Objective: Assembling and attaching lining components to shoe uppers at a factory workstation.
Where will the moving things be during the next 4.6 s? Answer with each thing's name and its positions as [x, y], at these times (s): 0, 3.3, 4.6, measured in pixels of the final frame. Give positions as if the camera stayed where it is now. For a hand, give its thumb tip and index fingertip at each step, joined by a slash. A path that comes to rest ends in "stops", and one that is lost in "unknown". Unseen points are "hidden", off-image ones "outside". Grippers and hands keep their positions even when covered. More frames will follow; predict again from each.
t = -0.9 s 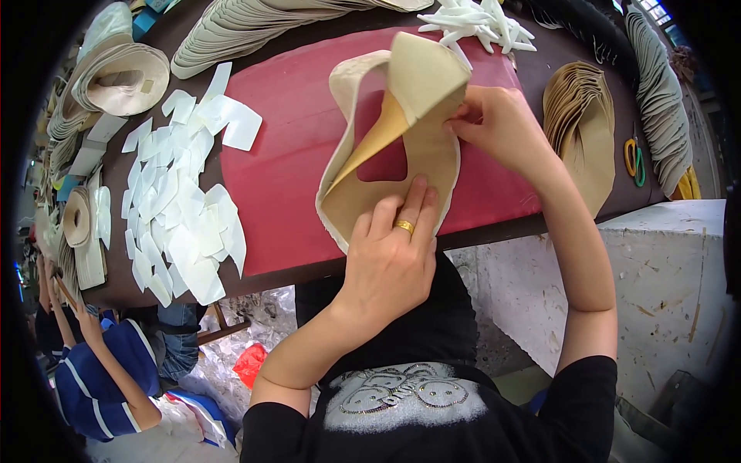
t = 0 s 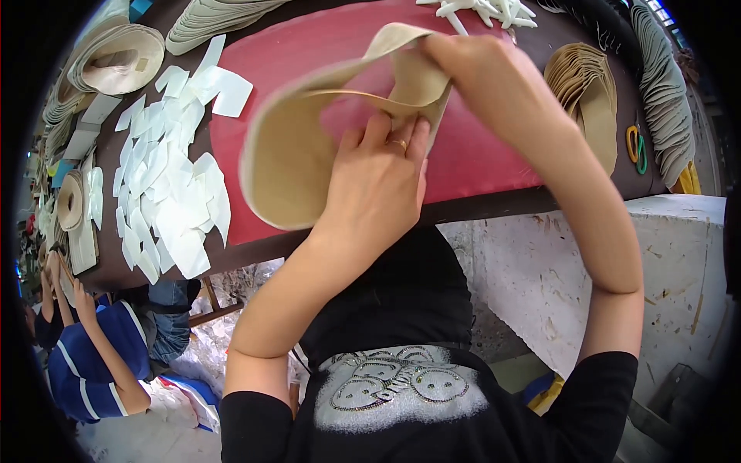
cream shoe upper with tan lining: [330, 133] [331, 143] [332, 151]
left hand: [413, 168]/[417, 127] [295, 200]/[307, 171] [281, 232]/[291, 196]
right hand: [444, 92]/[436, 78] [396, 201]/[369, 165] [332, 251]/[316, 180]

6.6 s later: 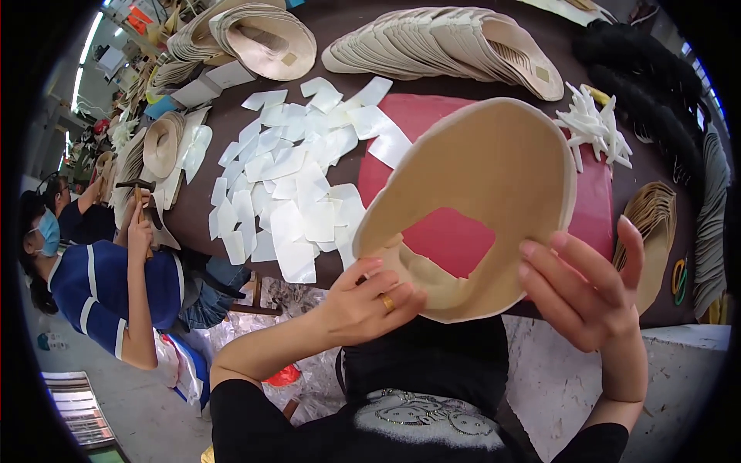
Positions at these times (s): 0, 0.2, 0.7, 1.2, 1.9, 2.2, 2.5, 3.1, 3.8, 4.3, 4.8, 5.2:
cream shoe upper with tan lining: [475, 203] [464, 205] [402, 207] [257, 88] [365, 23] [352, 22] stops
cream shoe upper: [521, 56] [521, 56] [521, 56] [521, 56] [521, 56] [521, 56] [515, 56] [513, 57] [504, 205] [504, 178] stops
white V-shaped reinforcement sheet: [345, 220] [345, 220] [345, 220] [345, 220] [345, 220] [345, 220] [345, 220] [345, 220] [345, 220] [355, 230] [356, 229] [405, 245]
left hand: [409, 297]/[418, 294] [433, 297]/[430, 294] [414, 308]/[385, 299] [266, 145]/[243, 142] [343, 42]/[347, 40] [430, 36]/[443, 13] [463, 68]/[487, 54] [463, 69]/[488, 59] [304, 193]/[311, 169] [310, 235]/[311, 208] [307, 235]/[306, 208] [416, 287]/[423, 259]
right hand: [543, 278]/[526, 270] [539, 253]/[529, 243] [530, 213]/[526, 204] [514, 212]/[512, 205] [510, 214]/[504, 201] [535, 95]/[530, 70] [534, 81]/[527, 74] [525, 63]/[524, 60] [430, 157]/[420, 154] [358, 186]/[357, 178] [430, 182]/[422, 172] [436, 228]/[432, 208]

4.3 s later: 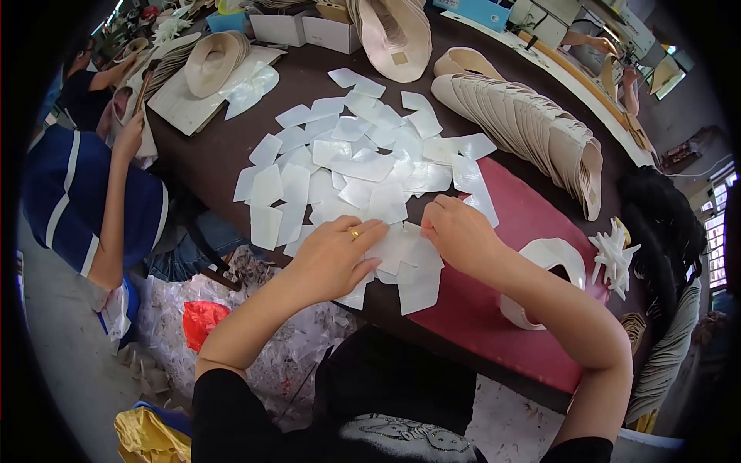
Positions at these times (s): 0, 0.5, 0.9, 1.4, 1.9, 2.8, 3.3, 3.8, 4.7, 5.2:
cream shoe upper: [544, 278] [544, 278] [544, 278] [539, 257] [585, 269] [581, 280] [547, 274] [525, 275] [519, 275] [506, 295]
white V-shaped reinforcement sheet: [419, 272] [491, 299] [490, 313] [578, 342] [628, 348] [617, 362] [571, 335] [549, 332] [537, 330] [510, 329]
left hand: [365, 253]/[381, 229] [357, 251]/[371, 224] [470, 347]/[479, 324] [526, 313]/[539, 285] [576, 336]/[598, 311] [596, 334]/[585, 333] [562, 325]/[560, 320] [534, 307]/[538, 297] [497, 288]/[524, 256] [502, 309]/[508, 290]
right hand: [429, 227]/[429, 219] [535, 275]/[536, 266] [528, 314]/[530, 297] [562, 343]/[563, 329] [616, 335]/[640, 328] [627, 335]/[639, 326] [612, 303]/[615, 286] [561, 323]/[563, 324] [543, 308]/[544, 306] [543, 307]/[532, 319]

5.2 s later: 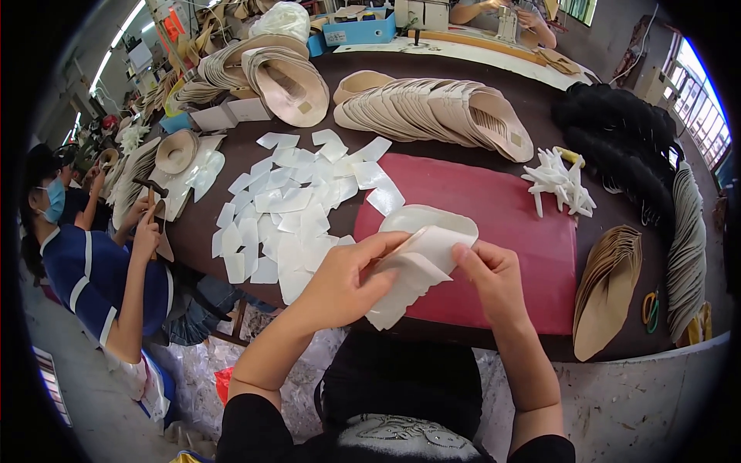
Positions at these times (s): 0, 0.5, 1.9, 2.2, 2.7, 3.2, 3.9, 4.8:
cream shoe upper: [423, 257] [422, 257] [409, 277] [492, 229] [500, 251] [500, 251] [502, 243] [500, 270]
white V-shaped reinforcement sheet: [411, 278] [415, 277] [447, 261] hidden hidden hidden hidden [462, 316]
small white foam strip: [538, 204] [538, 204] [538, 204] [538, 204] [544, 221] [545, 229] [573, 286] [504, 278]
left hand: [401, 264]/[407, 249] [369, 273]/[382, 256] [411, 259]/[411, 244] [445, 277]/[457, 259] [504, 240]/[528, 228] [532, 217]/[535, 213] [470, 252]/[484, 241] [470, 292]/[488, 275]
right hand: [459, 253]/[456, 269] [456, 246]/[453, 248] [492, 241]/[481, 251] [535, 208]/[537, 200] [548, 239]/[544, 228] [547, 243]/[545, 233] [562, 293]/[566, 270] [500, 288]/[511, 277]

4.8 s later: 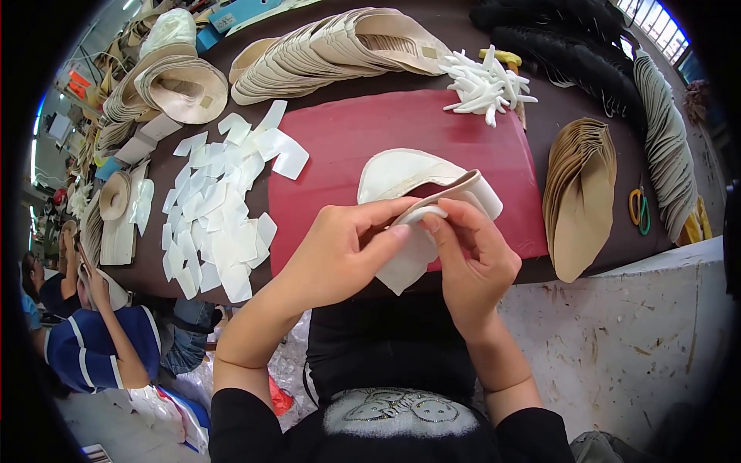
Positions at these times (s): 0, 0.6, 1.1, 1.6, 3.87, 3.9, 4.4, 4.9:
cream shoe upper: [423, 203] [422, 203] [404, 210] [385, 202] [412, 195] [412, 195] [412, 195] [387, 172]
white V-shaped reinforcement sheet: [405, 264] [404, 261] [400, 240] [405, 217] [402, 127] [402, 127] [402, 127] [383, 129]
small white foam strip: [421, 214] [426, 211] [411, 209] [426, 179] hidden hidden hidden hidden
tan shoe lining: [584, 211] [584, 211] [584, 211] [584, 211] [584, 211] [584, 211] [534, 198] [421, 217]
left hand: [393, 239]/[415, 211] [400, 233]/[410, 206] [375, 231]/[378, 210] [372, 265]/[369, 250] [469, 273]/[466, 254] [494, 275]/[487, 255] [475, 175]/[469, 175] [393, 245]/[373, 221]
right hand: [432, 223]/[441, 207] [436, 226]/[447, 206] [440, 215]/[444, 201] [426, 200]/[428, 190] [576, 281]/[584, 270] [580, 279]/[587, 269] [577, 181]/[577, 172] [467, 232]/[464, 204]

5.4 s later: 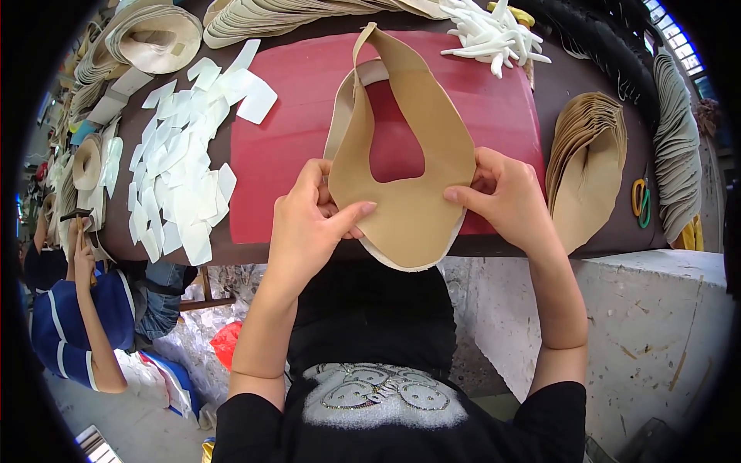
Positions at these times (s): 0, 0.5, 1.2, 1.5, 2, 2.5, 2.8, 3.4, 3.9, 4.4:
cream shoe upper: [373, 133] [395, 163] [394, 163] [385, 165] [334, 158] [359, 158] [343, 165] [427, 106] [422, 86] [428, 118]
tan shoe lining: [402, 174] [400, 169] [408, 158] [399, 154] [345, 164] [354, 162] [329, 175] [415, 102] [419, 76] [481, 124]
left hand: [369, 207]/[345, 181] [392, 238]/[382, 205] [438, 257]/[445, 204] [440, 240]/[441, 187] [400, 227]/[419, 184] [424, 191]/[428, 160] [437, 166]/[441, 146] [459, 167]/[464, 133] [466, 145]/[474, 127] [406, 173]/[406, 159]
right hand: [457, 196]/[456, 176] [459, 200]/[455, 174] [472, 149]/[467, 133] [466, 139]/[459, 124] [455, 130]/[451, 117] [467, 138]/[472, 127] [472, 132]/[480, 122] [498, 120]/[507, 113] [498, 117]/[508, 111] [455, 155]/[468, 149]

